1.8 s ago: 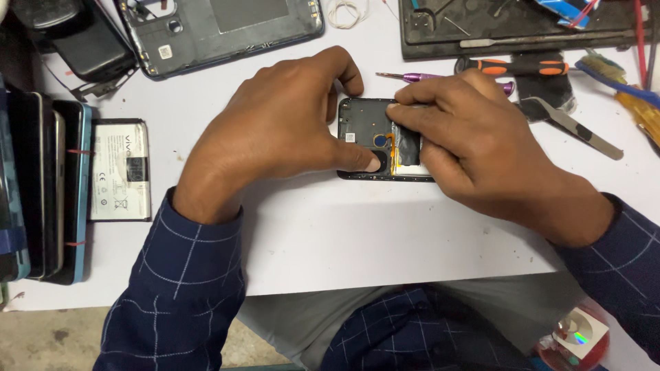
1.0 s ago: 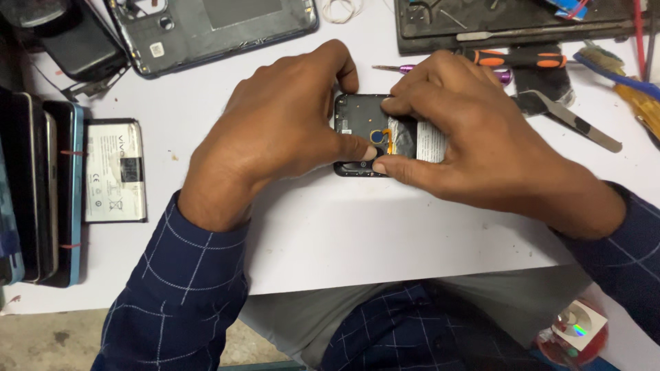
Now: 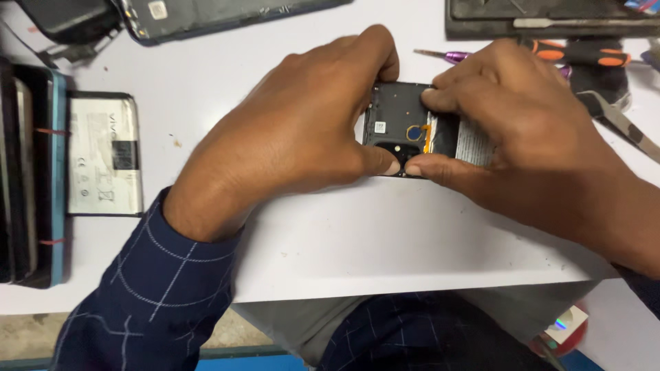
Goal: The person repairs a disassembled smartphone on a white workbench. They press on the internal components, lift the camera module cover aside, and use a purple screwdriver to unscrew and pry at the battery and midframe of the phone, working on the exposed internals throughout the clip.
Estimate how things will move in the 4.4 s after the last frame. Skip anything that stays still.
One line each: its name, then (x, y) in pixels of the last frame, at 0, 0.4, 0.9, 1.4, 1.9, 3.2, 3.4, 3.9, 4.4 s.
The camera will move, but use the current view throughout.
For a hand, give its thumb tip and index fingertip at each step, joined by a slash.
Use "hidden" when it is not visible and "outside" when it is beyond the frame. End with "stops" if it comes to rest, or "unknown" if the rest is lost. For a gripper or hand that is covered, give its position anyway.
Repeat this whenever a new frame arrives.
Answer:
purple precision screwdriver: (489, 62) (489, 62) (489, 62) (489, 62) (489, 62) (489, 62) (489, 62) (484, 67) outside
left hand: (386, 160)/(381, 80) (381, 100)/(378, 68) (378, 92)/(367, 90) (372, 88)/(342, 98) (370, 116)/(348, 96) outside outside outside outside
right hand: (421, 177)/(432, 100) (471, 112)/(438, 85) (453, 139)/(422, 106) (450, 139)/(420, 103) (453, 132)/(421, 96) (577, 39)/(582, 20) (567, 59)/(567, 37) (530, 91)/(536, 63) (560, 38)/(581, 13)

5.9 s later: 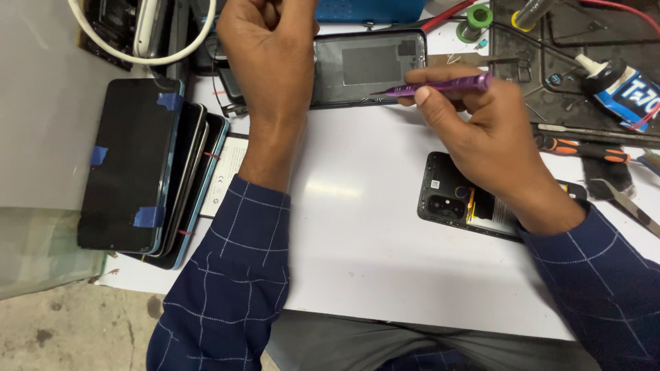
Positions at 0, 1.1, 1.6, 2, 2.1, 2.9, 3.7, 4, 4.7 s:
purple precision screwdriver: (433, 89) (433, 89) (425, 94) (462, 97) (474, 103) (530, 172) (533, 85) (502, 139) (495, 137)
left hand: outside/(298, 32) outside/(309, 39) outside/(321, 34) outside/(313, 43) outside/(310, 48) (410, 171)/(414, 149) (413, 164)/(414, 148) (406, 157)/(409, 149) (409, 158)/(411, 148)
right hand: (420, 96)/(411, 80) (422, 98)/(412, 80) (412, 102)/(402, 84) (443, 106)/(432, 86) (457, 112)/(445, 92) (516, 176)/(506, 154) (527, 112)/(511, 102) (483, 153)/(471, 135) (480, 151)/(473, 131)

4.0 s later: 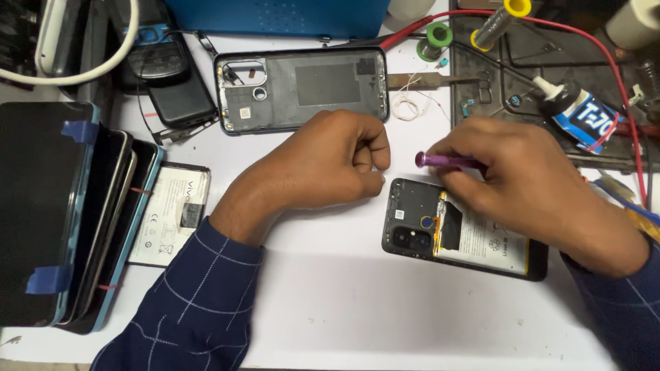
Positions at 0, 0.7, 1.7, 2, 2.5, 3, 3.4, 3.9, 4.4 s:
purple precision screwdriver: (466, 163) (460, 160) (453, 174) (452, 172) (443, 173) (457, 168) (450, 159) (445, 156) (444, 161)
left hand: (370, 182)/(373, 173) (373, 183)/(374, 171) (384, 206)/(381, 174) (390, 209)/(380, 172) (391, 211)/(383, 170) (391, 210)/(382, 171) (393, 206)/(384, 166) stops
right hand: (448, 175)/(435, 157) (445, 173)/(437, 152) (430, 188)/(421, 171) (432, 190)/(418, 168) (425, 189)/(412, 167) (432, 187)/(420, 169) (412, 173)/(419, 176) (408, 172)/(421, 175) (414, 180)/(422, 169)

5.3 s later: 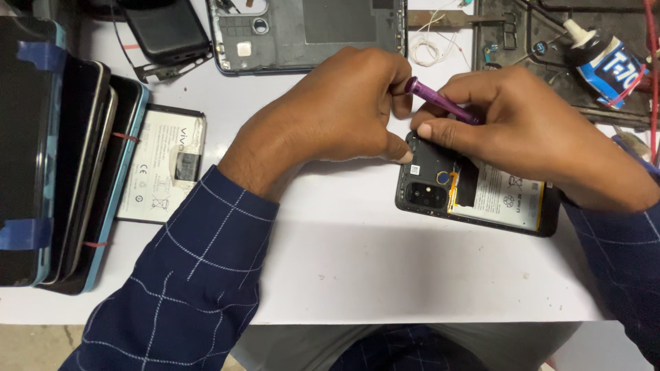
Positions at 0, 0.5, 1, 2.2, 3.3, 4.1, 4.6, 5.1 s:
purple precision screwdriver: (462, 113) (456, 123) (464, 119) (462, 95) (505, 102) (490, 97) (482, 91) (478, 83)
left hand: (403, 162)/(391, 118) (403, 159)/(392, 115) (406, 159)/(392, 115) (402, 159)/(391, 117) (394, 162)/(409, 137) (398, 158)/(409, 133) (438, 142)/(429, 128) (452, 134)/(442, 119)
right hand: (426, 134)/(425, 128) (431, 139)/(432, 121) (436, 136)/(437, 118) (436, 108)/(435, 110) (480, 106)/(463, 110) (447, 112)/(459, 110) (470, 104)/(480, 82) (478, 92)/(475, 63)

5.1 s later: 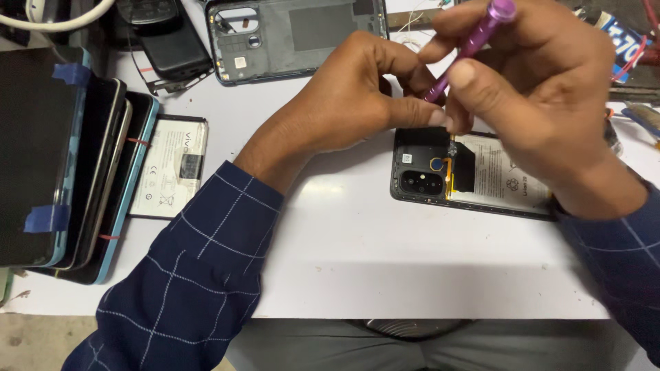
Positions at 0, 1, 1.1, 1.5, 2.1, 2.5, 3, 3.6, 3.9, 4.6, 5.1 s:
purple precision screwdriver: (457, 66) (458, 63) (457, 65) (461, 71) (449, 86) (435, 102) (429, 109) (425, 111) (429, 107) (428, 105) (392, 30)
left hand: (443, 121)/(431, 109) (440, 116)/(423, 104) (438, 117)/(422, 104) (430, 126)/(420, 114) (402, 158)/(394, 117) (404, 162)/(397, 120) (402, 161)/(395, 123) (401, 161)/(395, 123) (403, 162)/(395, 127) (399, 140)/(400, 103) (265, 12)/outside
right hand: (453, 70)/(449, 45) (438, 79)/(445, 57) (444, 87)/(437, 66) (425, 92)/(448, 68) (448, 110)/(451, 89) (441, 97)/(490, 78) (442, 104)/(461, 81) (436, 103)/(450, 88) (465, 102)/(474, 94) (460, 90)/(485, 87) (382, 48)/(379, 28)

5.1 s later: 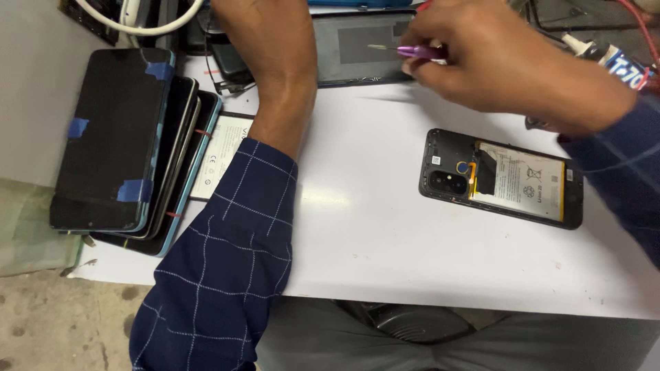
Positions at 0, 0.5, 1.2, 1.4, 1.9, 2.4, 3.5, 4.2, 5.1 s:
purple precision screwdriver: (425, 52) (393, 58) (388, 50) (459, 55) (502, 158) (493, 158) (484, 160) (499, 159) (494, 152)
left hand: (308, 30)/(289, 12) (317, 23)/(302, 11) (331, 18)/(322, 15) (355, 18)/(347, 18) (429, 126)/(436, 108) (421, 152)/(427, 127) stops
right hand: (415, 66)/(413, 49) (389, 74)/(378, 57) (389, 64)/(405, 61) (447, 69)/(455, 72) (471, 167)/(472, 157) (458, 172)/(453, 163) (460, 178)/(448, 165) (453, 159)/(449, 144) (462, 168)/(463, 158)

